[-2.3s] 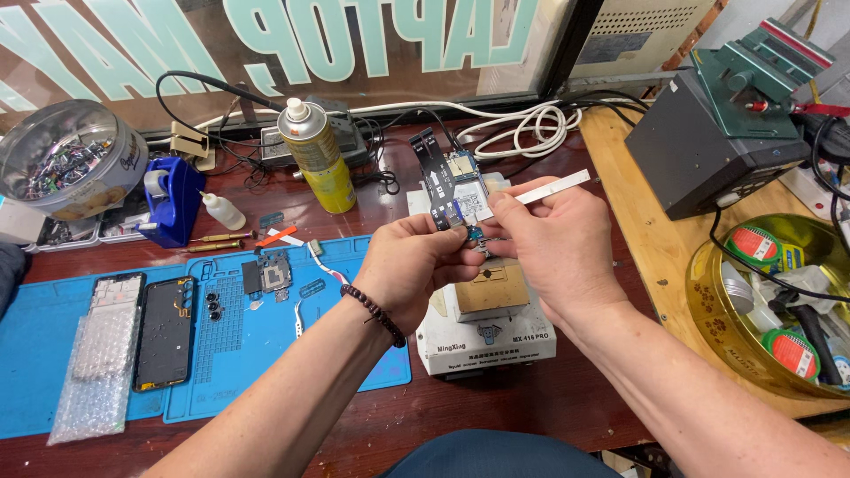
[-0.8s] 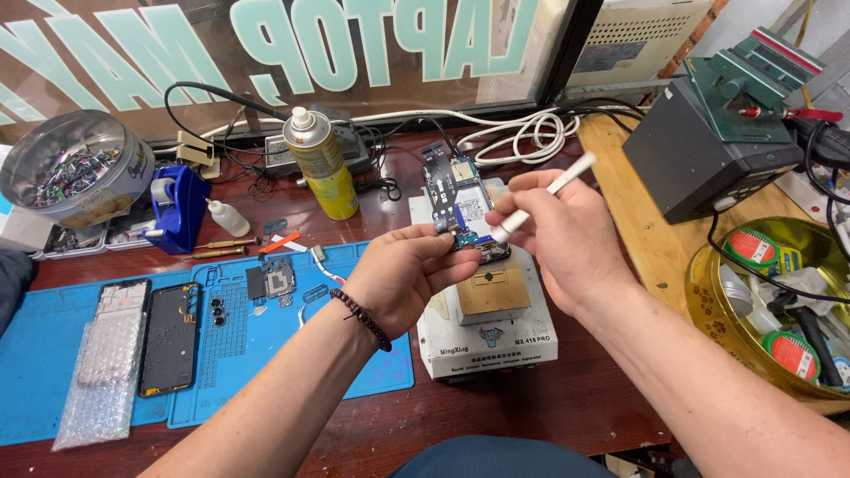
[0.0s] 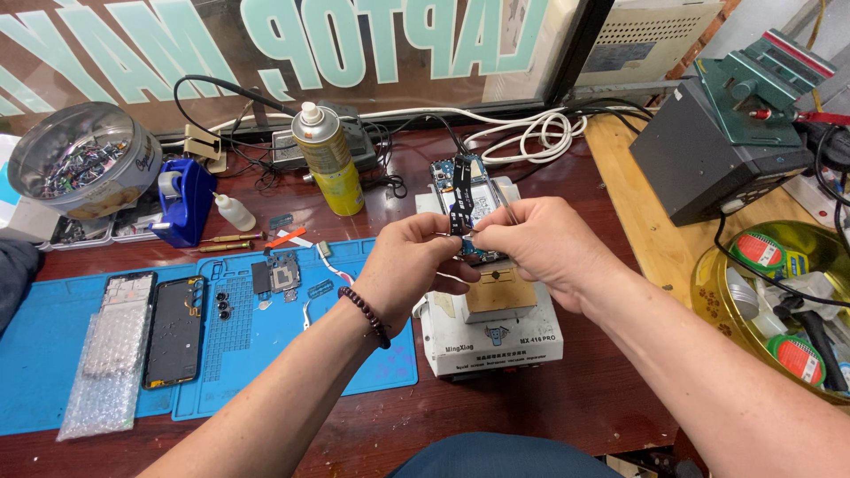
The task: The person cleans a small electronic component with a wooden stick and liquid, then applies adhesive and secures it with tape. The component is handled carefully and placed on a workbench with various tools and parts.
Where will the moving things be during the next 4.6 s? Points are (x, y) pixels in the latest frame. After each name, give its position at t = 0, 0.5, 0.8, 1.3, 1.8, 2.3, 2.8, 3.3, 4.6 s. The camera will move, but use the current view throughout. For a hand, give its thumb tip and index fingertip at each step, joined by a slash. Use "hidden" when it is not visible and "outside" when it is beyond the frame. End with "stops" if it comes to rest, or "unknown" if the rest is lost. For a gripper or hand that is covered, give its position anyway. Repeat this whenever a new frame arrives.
black flex cable with small circuit board: (461, 203) (464, 196) (472, 203) (428, 210) (384, 244) stops
thin flat metal pry tool: (510, 212) (503, 220) (505, 243) (502, 213) (570, 229) (579, 223) (506, 237) (457, 245) (123, 276)
left hand: (459, 241)/(468, 238) (460, 244)/(464, 248) (460, 256)/(460, 250) (427, 246)/(428, 246) (389, 276)/(378, 272) (383, 263)/(377, 255) (468, 235)/(465, 229) (423, 258)/(413, 246) (102, 291)/(115, 271)
right hand: (477, 240)/(479, 241) (474, 246)/(474, 248) (479, 259)/(479, 261) (482, 234)/(480, 238) (542, 245)/(540, 248) (550, 240)/(547, 242) (487, 248)/(486, 249) (443, 260)/(445, 257) (101, 299)/(122, 291)

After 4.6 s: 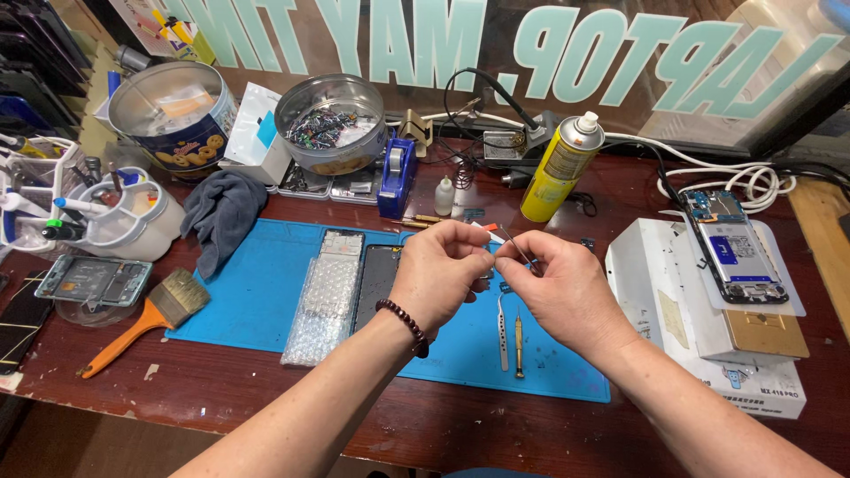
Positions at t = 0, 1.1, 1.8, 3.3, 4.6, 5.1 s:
thin flat metal pry tool: (518, 248) (555, 275) hidden (714, 279) outside outside
left hand: (490, 257)/(489, 241) (511, 286)/(499, 265) (616, 330)/(610, 319) (632, 285)/(618, 299) outside outside
right hand: (500, 265)/(502, 261) (530, 292)/(519, 285) (761, 338)/(761, 333) (679, 279)/(663, 272) outside outside

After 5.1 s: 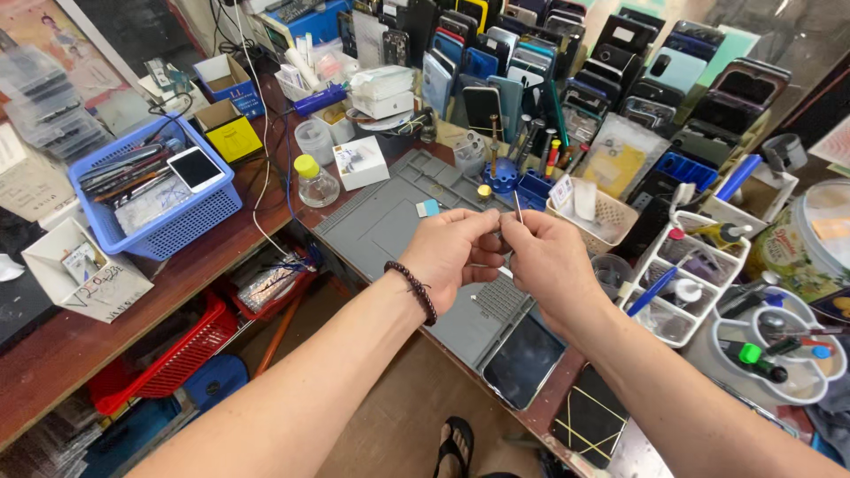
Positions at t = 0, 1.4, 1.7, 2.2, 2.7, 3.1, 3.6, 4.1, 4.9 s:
thin flat metal pry tool: (518, 212) (407, 72) (413, 104) (423, 154) (431, 104) (408, 77) (406, 74) hidden hidden
stack of white Select packets and box: (382, 90) (366, 59) (384, 96) (418, 173) (410, 190) stops
dark tape roll with yellow core: (389, 121) (389, 121) (389, 121) (389, 121) (392, 107) (377, 90) (389, 95) (411, 116) (439, 128)
left hand: (492, 211)/(490, 229) (344, 65)/(338, 21) (334, 96)/(337, 37) (371, 164)/(380, 112) (359, 91)/(365, 79) (346, 61)/(355, 59) (355, 67)/(362, 54) (357, 52)/(365, 49) (381, 49)/(397, 73)
right hand: (503, 216)/(491, 233) (393, 77)/(392, 87) (429, 71)/(412, 100) (395, 142)/(426, 148) (415, 106)/(416, 113) (392, 78)/(392, 85) (392, 72)/(392, 89) (388, 76)/(385, 84) (411, 70)/(402, 84)

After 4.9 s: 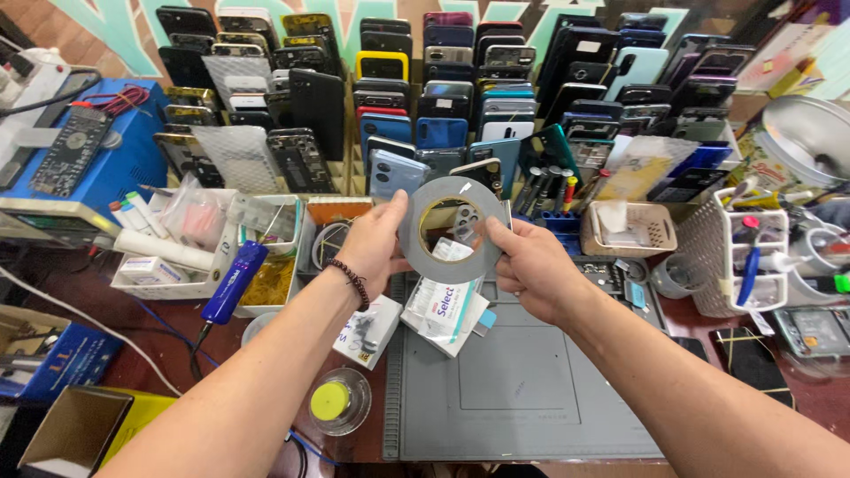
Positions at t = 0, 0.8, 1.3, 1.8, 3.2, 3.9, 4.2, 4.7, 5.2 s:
dark tape roll with yellow core: (453, 230) outside outside (747, 219) (803, 235) outside outside outside outside
left hand: (399, 200)/(417, 211) outside (799, 249)/(786, 252) (466, 231)/(474, 220) (710, 163)/(691, 209) outside outside outside outside
right hand: (493, 219)/(478, 234) outside outside (721, 221)/(703, 226) (769, 223)/(753, 200) outside outside outside outside

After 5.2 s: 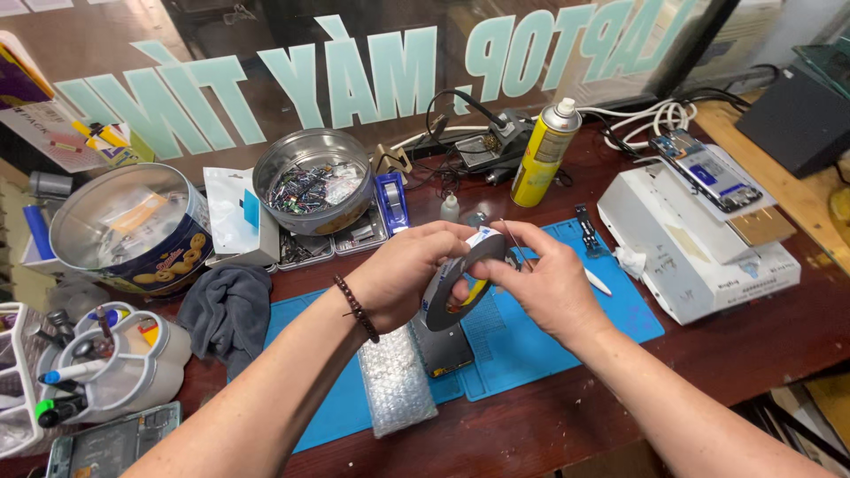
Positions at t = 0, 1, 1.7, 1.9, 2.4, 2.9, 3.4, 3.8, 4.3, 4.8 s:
thin flat metal pry tool: (515, 246) (641, 173) (639, 158) (638, 153) (636, 141) (629, 152) (620, 158) (613, 163) (643, 168) (614, 197)
dark tape roll with yellow core: (464, 278) (624, 203) (583, 167) (578, 176) (571, 183) (586, 174) (582, 174) (581, 194) (619, 218) (575, 245)
left hand: (463, 242)/(487, 242) (619, 170)/(636, 169) (535, 168)/(517, 171) (574, 148)/(560, 160) (596, 190)/(556, 155) (609, 187)/(572, 148) (606, 200)/(568, 159) (604, 221)/(574, 178) (636, 206)/(616, 196) (588, 204)/(572, 202)
right hand: (491, 263)/(498, 229) (621, 179)/(609, 184) (599, 181)/(609, 177) (586, 205)/(606, 194) (615, 164)/(599, 145) (612, 166)/(600, 154) (612, 167)/(598, 132) (608, 187)/(584, 161) (637, 190)/(612, 160) (622, 200)/(603, 207)

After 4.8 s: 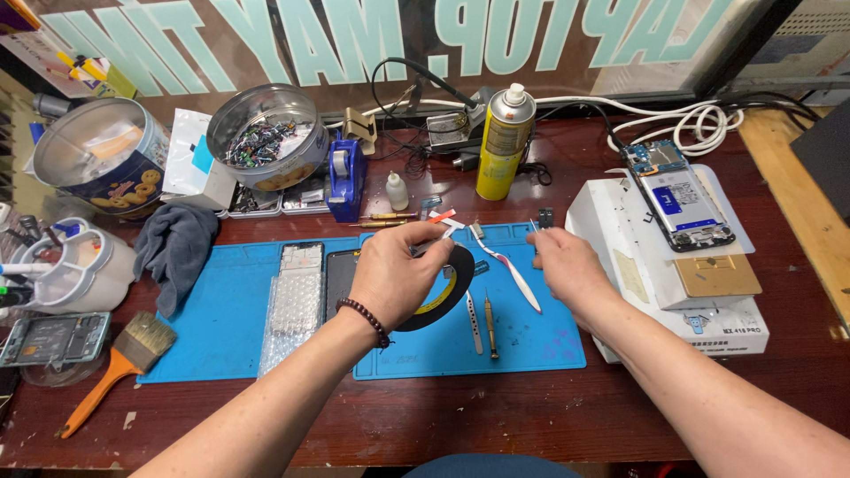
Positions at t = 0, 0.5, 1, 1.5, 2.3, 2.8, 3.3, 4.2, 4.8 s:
thin flat metal pry tool: (535, 230) (497, 282) hidden hidden hidden hidden hidden hidden (461, 326)
dark tape roll with yellow core: (428, 283) (378, 283) (336, 292) (347, 279) (292, 296) (226, 303) (55, 290) outside (105, 274)
black thread snips: hidden hidden hidden hidden hidden hidden hidden (3, 216) (145, 200)
left hand: (450, 240)/(446, 231) (391, 242)/(384, 231) (346, 247)/(343, 244) (364, 247)/(365, 239) (306, 251)/(309, 242) (239, 261)/(245, 252) (38, 238)/(60, 240) outside (99, 234)/(121, 226)
right hand: (537, 236)/(526, 238) (508, 289)/(510, 278) (465, 304)/(466, 293) (386, 231)/(381, 221) (311, 243)/(308, 233) (244, 247)/(243, 243) (59, 203)/(71, 195) outside (164, 212)/(155, 212)

